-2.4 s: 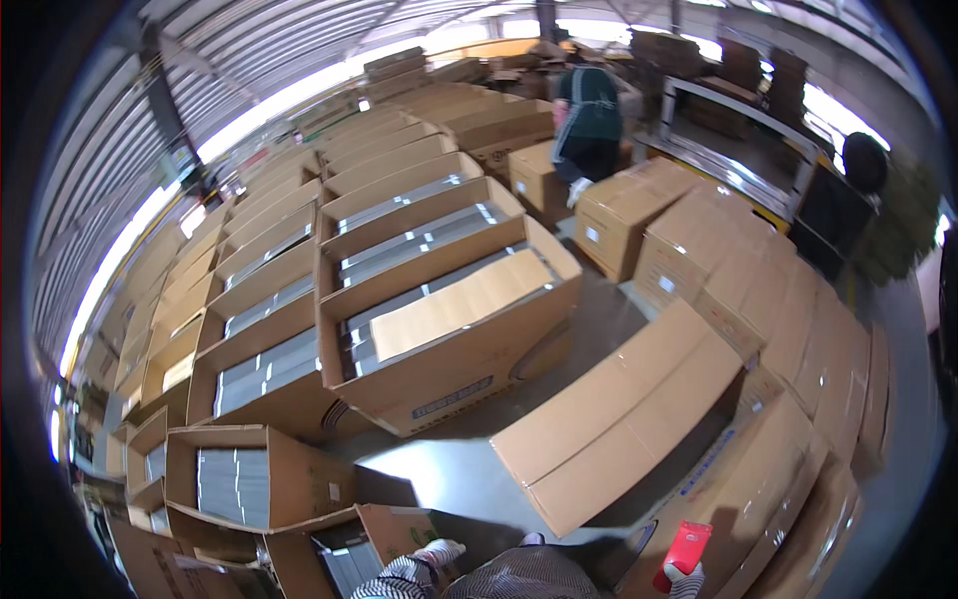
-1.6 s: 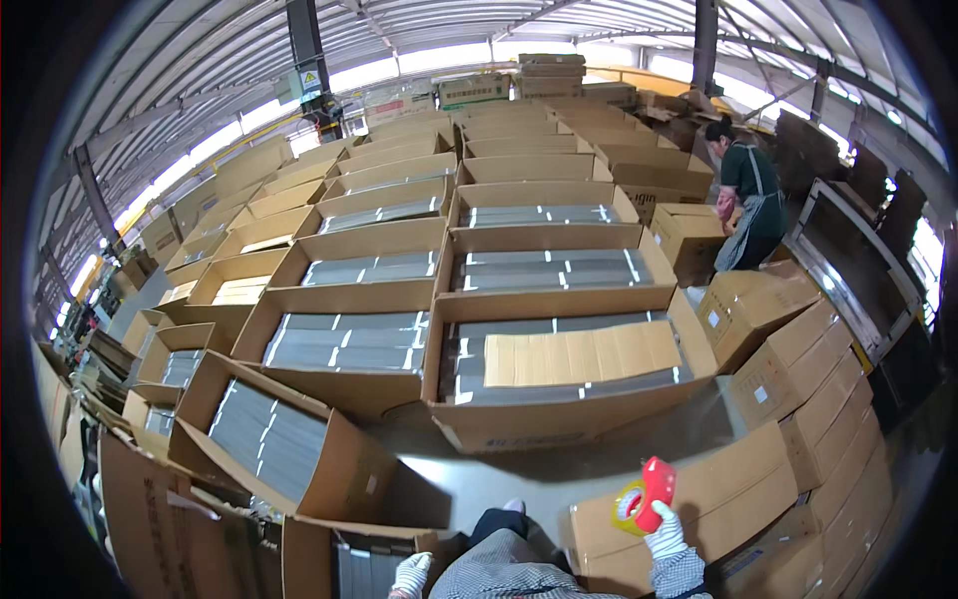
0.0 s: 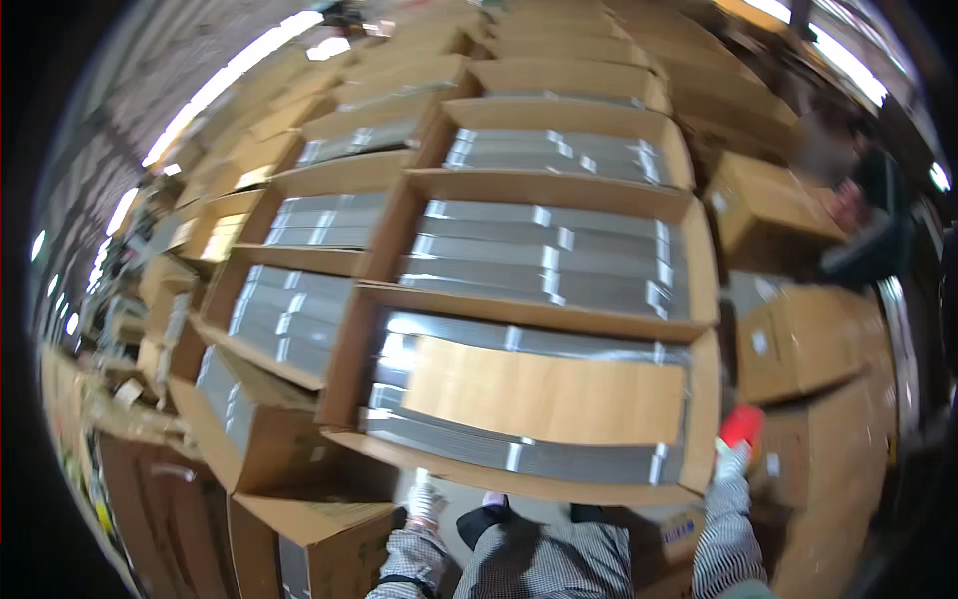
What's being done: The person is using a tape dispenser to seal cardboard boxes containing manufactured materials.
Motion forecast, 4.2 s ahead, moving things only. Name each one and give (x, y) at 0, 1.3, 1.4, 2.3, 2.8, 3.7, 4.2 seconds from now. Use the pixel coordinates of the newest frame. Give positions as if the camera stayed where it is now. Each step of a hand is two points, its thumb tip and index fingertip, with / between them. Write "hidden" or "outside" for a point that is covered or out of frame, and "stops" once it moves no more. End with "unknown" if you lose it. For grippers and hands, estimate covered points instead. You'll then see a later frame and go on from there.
red tape dispenser with yellow tape roll: (741, 428) (685, 444) (686, 445) (692, 440) (706, 491) (685, 387) (646, 414)
long cardboard box of gray panels: (524, 397) (546, 462) (528, 471) (547, 459) (550, 453) (554, 433) (550, 438)
left hand: (413, 480)/(425, 491) (478, 546)/(480, 553) (388, 533)/(382, 532) (456, 460)/(423, 421) (463, 508)/(423, 478) (461, 402)/(446, 380) (549, 411)/(542, 384)
right hand: (713, 442)/(719, 436) (662, 472)/(681, 451) (674, 468)/(693, 445) (677, 463)/(692, 442) (687, 499)/(703, 499) (674, 407)/(684, 390) (643, 439)/(650, 421)

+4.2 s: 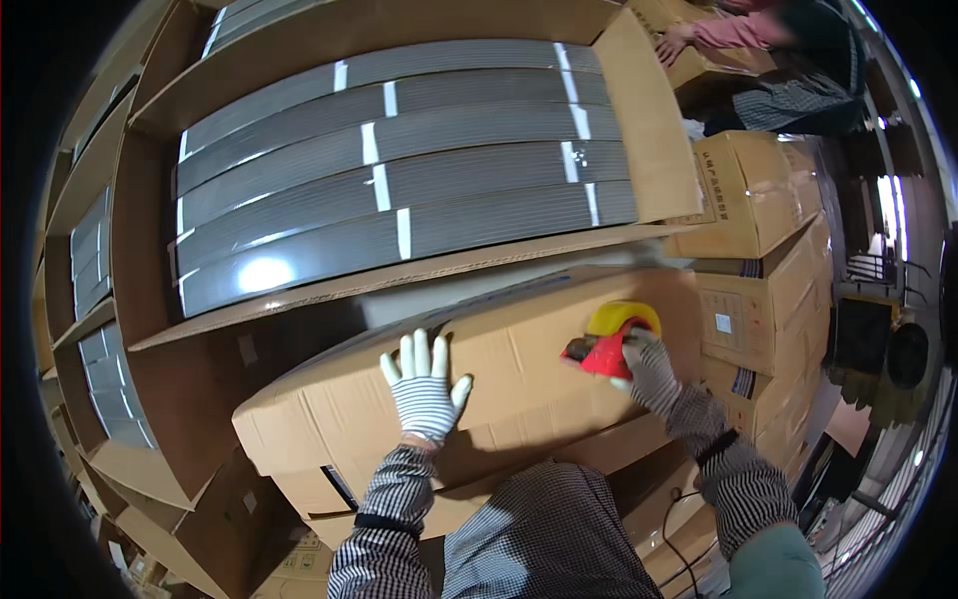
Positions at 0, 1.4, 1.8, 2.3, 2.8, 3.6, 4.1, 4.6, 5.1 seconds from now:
red tape dispenser with yellow tape roll: (612, 341) (507, 421) (526, 420) (521, 445) (561, 507) (535, 556) (411, 536) (377, 452) (461, 451)
long cardboard box of gray panels: (479, 401) (468, 402) (492, 397) (477, 395) (498, 396) (484, 388) stops
left hand: (464, 383)/(435, 345) (448, 292)/(443, 288) (482, 378)/(461, 349) (485, 438)/(465, 410) (507, 446)/(486, 420) (456, 544)/(491, 531) (355, 521)/(365, 504) (307, 419)/(299, 412) (405, 423)/(365, 402)
right hand: (615, 379)/(623, 356) (507, 459)/(514, 427) (528, 442)/(526, 427) (527, 460)/(520, 449) (556, 506)/(568, 501) (548, 573)/(546, 549) (434, 566)/(431, 524) (364, 466)/(389, 437) (457, 468)/(472, 430)

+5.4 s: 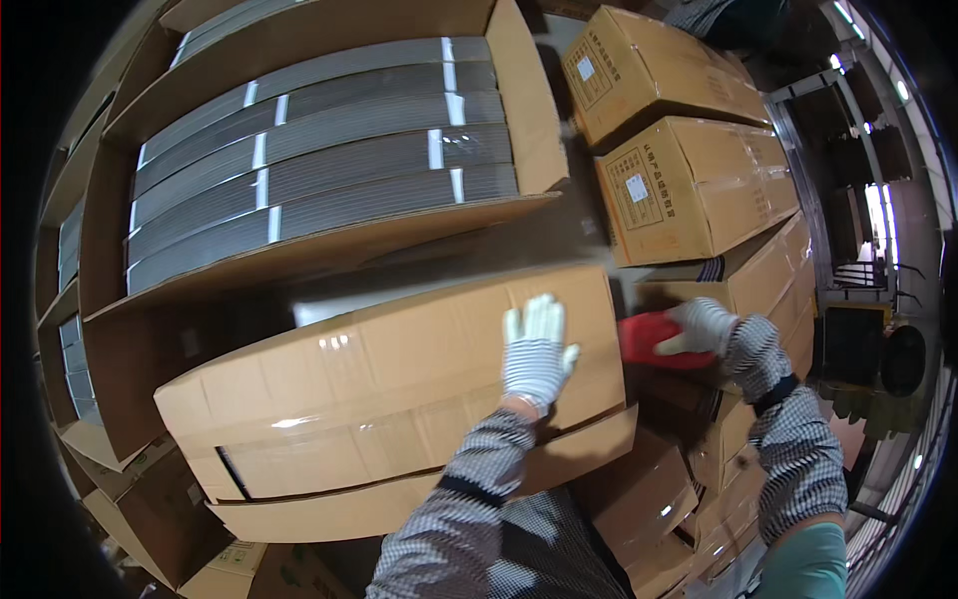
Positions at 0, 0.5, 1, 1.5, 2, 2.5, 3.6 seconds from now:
red tape dispenser with yellow tape roll: (659, 340) (660, 347) (371, 503) (304, 502) (549, 454) (655, 372) (298, 480)
left hand: (573, 348)/(557, 305) (610, 345)/(617, 331) (317, 475)/(327, 470) (238, 468)/(227, 454) (494, 444)/(456, 410) (632, 390)/(630, 369) (224, 450)/(217, 442)
right hand: (660, 355)/(675, 329) (662, 358)/(664, 352) (389, 533)/(394, 494) (296, 510)/(325, 489) (548, 478)/(565, 446) (651, 383)/(658, 377) (289, 487)/(319, 465)

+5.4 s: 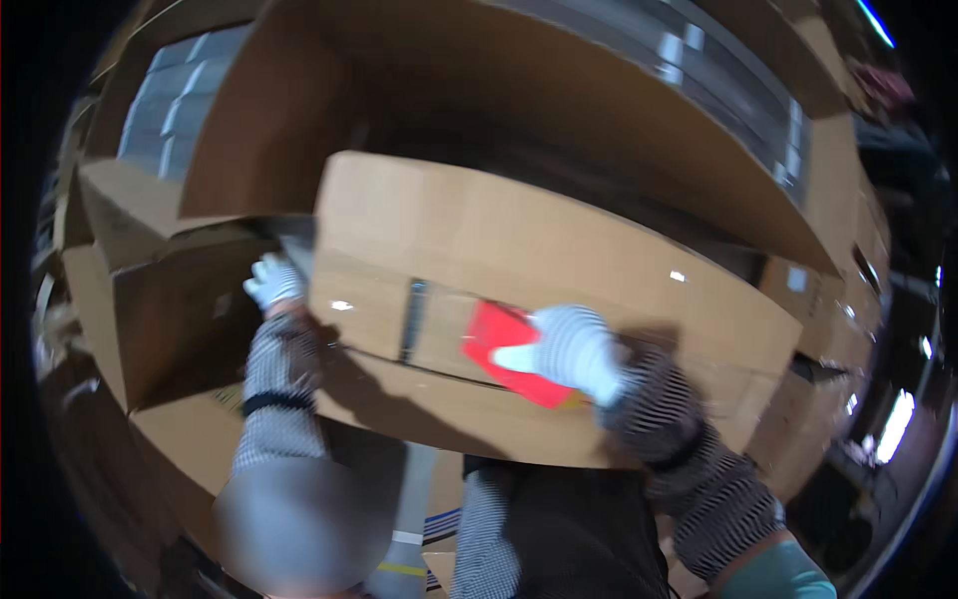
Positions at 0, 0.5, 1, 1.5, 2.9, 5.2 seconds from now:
red tape dispenser with yellow tape roll: (516, 353) (687, 398) (704, 408) (557, 463) (696, 399) (559, 238)
left hand: (286, 266)/(281, 264) (700, 393)/(702, 363) (740, 400)/(733, 391) (550, 461)/(563, 457) (722, 449)/(717, 460) (464, 218)/(491, 207)
right hand: (500, 360)/(539, 352) (745, 416)/(743, 391) (737, 412)/(740, 406) (597, 522)/(601, 479) (749, 413)/(741, 406) (555, 302)/(563, 223)

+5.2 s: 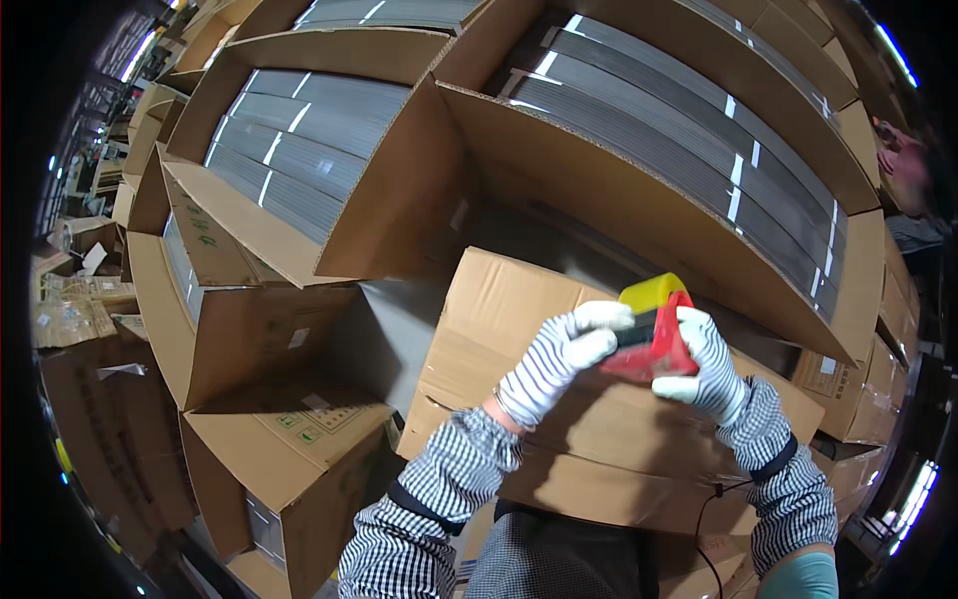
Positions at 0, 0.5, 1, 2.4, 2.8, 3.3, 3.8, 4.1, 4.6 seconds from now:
red tape dispenser with yellow tape roll: (651, 332) (684, 282) (637, 307) (647, 458) (647, 458) (647, 458) (647, 458) hidden hidden
long cardboard box of gray panels: (599, 397) (599, 397) (599, 397) (635, 411) (656, 414) (714, 476) (724, 480) hidden hidden
left hand: (610, 334)/(624, 325) (422, 228)/(417, 235) (521, 275)/(523, 248) (369, 321)/(388, 329) (453, 349)/(459, 348) (601, 533)/(593, 519) (262, 511)/(271, 510) (233, 522)/(240, 507) (290, 598)/(285, 590)
right hand: (652, 391)/(665, 336) (675, 239)/(669, 255) (739, 303)/(721, 296) (758, 390)/(771, 378) (769, 383)/(772, 384) (666, 446)/(678, 428) (578, 462)/(589, 458) (506, 380)/(523, 365) (79, 374)/(78, 365)

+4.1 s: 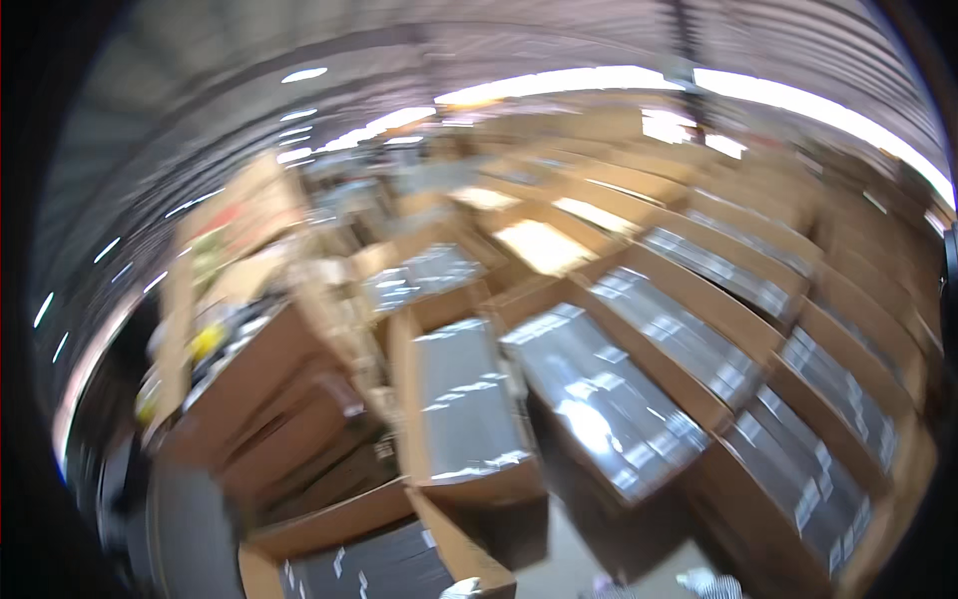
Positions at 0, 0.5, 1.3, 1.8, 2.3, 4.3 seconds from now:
long flat cardboard sheet: hidden (151, 336) (168, 329) (196, 303) (541, 402) (833, 478)
long creased cardboard sheet: hidden (149, 330) (167, 324) (194, 283) (547, 380) (871, 372)
left hand: (470, 588)/(476, 582) outside outside (299, 524)/(303, 514) (400, 443)/(415, 426) (838, 425)/(834, 419)
right hand: (668, 578)/(673, 576) (385, 397)/(381, 387) (175, 387)/(175, 384) (276, 262)/(267, 259) (736, 411)/(719, 390) (931, 422)/(930, 422)

